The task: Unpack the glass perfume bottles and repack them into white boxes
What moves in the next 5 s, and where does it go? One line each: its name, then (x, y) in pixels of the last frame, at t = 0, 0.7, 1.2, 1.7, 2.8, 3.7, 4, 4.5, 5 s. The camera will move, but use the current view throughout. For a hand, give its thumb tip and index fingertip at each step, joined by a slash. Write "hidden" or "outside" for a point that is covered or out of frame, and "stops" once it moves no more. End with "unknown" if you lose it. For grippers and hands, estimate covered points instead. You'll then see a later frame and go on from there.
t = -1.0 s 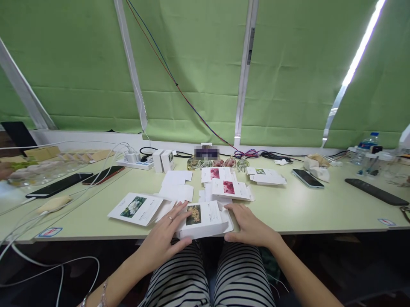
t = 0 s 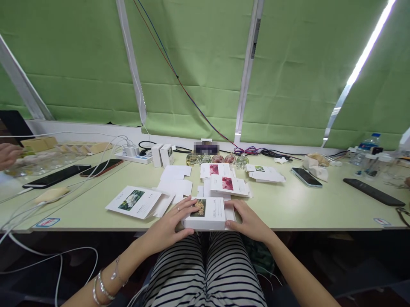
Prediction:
white perfume box with yellow flower picture: (205, 213) (207, 214) (207, 215) (208, 211) (222, 210) (281, 198) stops
round glass perfume bottle with yellow flowers: (192, 159) (192, 159) (192, 159) (192, 159) (191, 146) (214, 206) stops
left hand: (190, 228)/(200, 209) (190, 227)/(200, 212) (190, 227)/(199, 214) (194, 229)/(199, 205) (193, 144)/(190, 141) (209, 199)/(212, 189) (201, 158)/(199, 155) (204, 156)/(203, 154) (220, 194)/(223, 193)
right hand: (227, 223)/(224, 205) (229, 228)/(228, 213) (230, 226)/(227, 215) (229, 225)/(227, 208) (237, 225)/(242, 210) (225, 212)/(223, 196) (220, 211)/(217, 195) stops

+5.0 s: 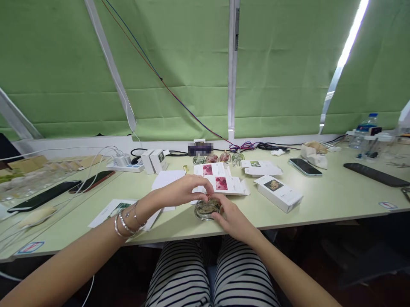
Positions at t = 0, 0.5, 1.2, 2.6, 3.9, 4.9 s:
white perfume box with yellow flower picture: (279, 193) (279, 193) (279, 193) (279, 193) (279, 193) (232, 241)
round glass perfume bottle with yellow flowers: (208, 208) (209, 208) (208, 208) (208, 209) (208, 207) (188, 260)
gold perfume cap: (186, 168) (186, 168) (186, 168) (186, 168) (205, 196) (167, 218)
left hand: (209, 199)/(213, 197) (208, 196)/(209, 196) (208, 196)/(211, 194) (189, 154)/(190, 152) (207, 216)/(206, 193) (164, 296)/(151, 201)
right hand: (215, 214)/(209, 198) (215, 214)/(209, 199) (214, 214)/(209, 198) (215, 214)/(209, 198) (213, 215)/(206, 198) (249, 257)/(211, 234)

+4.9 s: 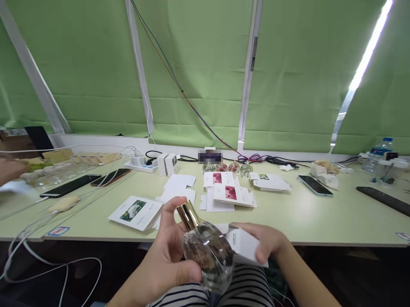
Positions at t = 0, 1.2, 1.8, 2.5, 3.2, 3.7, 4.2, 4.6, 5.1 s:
white perfume box with yellow flower picture: (243, 246) (225, 215) (226, 215) (223, 218) (206, 235) (211, 242) (246, 221) (295, 211) (299, 213)
round glass perfume bottle with yellow flowers: (209, 254) (220, 202) hidden hidden hidden (198, 240) (211, 221) (214, 216) (212, 213)
gold perfume cap: (188, 216) (215, 196) (217, 201) (219, 206) (195, 233) (196, 227) (193, 214) (211, 199) (212, 198)
left hand: (195, 278)/(178, 199) (220, 201)/(217, 194) (218, 201)/(214, 185) (206, 206)/(204, 195) (195, 231)/(202, 226) (201, 245)/(204, 223) (196, 215)/(191, 208) (216, 201)/(214, 197) (180, 172)/(177, 170)
right hand: (262, 261)/(222, 238) (227, 224)/(221, 202) (226, 225)/(221, 206) (234, 200)/(227, 197) (215, 251)/(209, 237) (212, 275)/(203, 217) (261, 247)/(245, 206) (288, 211)/(297, 203) (283, 201)/(287, 187)

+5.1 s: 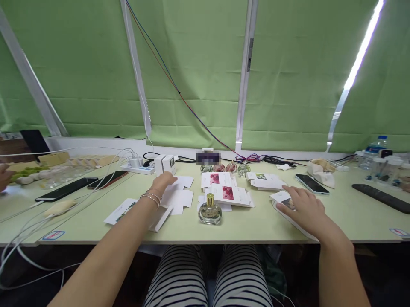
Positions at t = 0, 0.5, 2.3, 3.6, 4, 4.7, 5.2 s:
plain white cardboard box liner: (179, 182) hidden (213, 241) (221, 241) (222, 243) (240, 223) (240, 230)
right hand: (280, 201)/(284, 187) (271, 197)/(271, 182) outside/(209, 199) outside/(216, 196) unknown

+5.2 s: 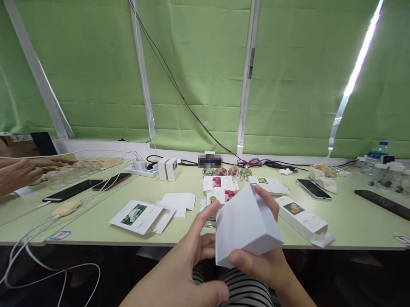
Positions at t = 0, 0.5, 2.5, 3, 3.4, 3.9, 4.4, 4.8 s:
white perfume box with yellow flower picture: (301, 218) (301, 218) (228, 238) (219, 245) (221, 236) (206, 239) (187, 227) (189, 228)
plain white cardboard box liner: (247, 227) (220, 232) hidden hidden hidden (166, 242) hidden hidden
left hand: (230, 286)/(217, 207) (222, 271)/(213, 202) unknown
right hand: (235, 265)/(257, 187) (242, 267)/(253, 188) (249, 278)/(227, 207) (240, 285)/(220, 208) (234, 280)/(222, 202) (223, 285)/(218, 204) (247, 274)/(233, 197) (245, 262)/(230, 211)

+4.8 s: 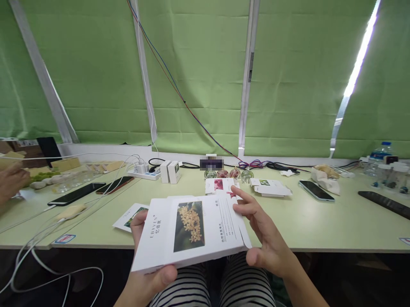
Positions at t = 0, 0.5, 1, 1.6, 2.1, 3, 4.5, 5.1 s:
white perfume box with yellow flower picture: (193, 229) (204, 236) (199, 241) (190, 234) (267, 202) (231, 227) (216, 229) (218, 224)
round glass perfume bottle with yellow flowers: hidden hidden hidden hidden (215, 219) (196, 209) (216, 213) hidden
gold perfume cap: (214, 203) (214, 203) (214, 203) (214, 203) (214, 203) (180, 187) (216, 200) (225, 210)
plain white cardboard box liner: hidden hidden hidden hidden (256, 196) hidden hidden (215, 211)
left hand: (176, 261)/(151, 214) (186, 272)/(160, 219) (175, 274)/(161, 215) (214, 282)/(182, 193) (207, 224)/(192, 193) (200, 207)/(192, 197) (220, 208)/(222, 198) (214, 214)/(212, 203)
right hand: (248, 263)/(233, 212) (257, 222)/(237, 198) (247, 224)/(228, 201) (209, 295)/(204, 210) (254, 239)/(246, 202) (242, 264)/(227, 207) (217, 229)/(218, 210) (225, 227)/(226, 206)

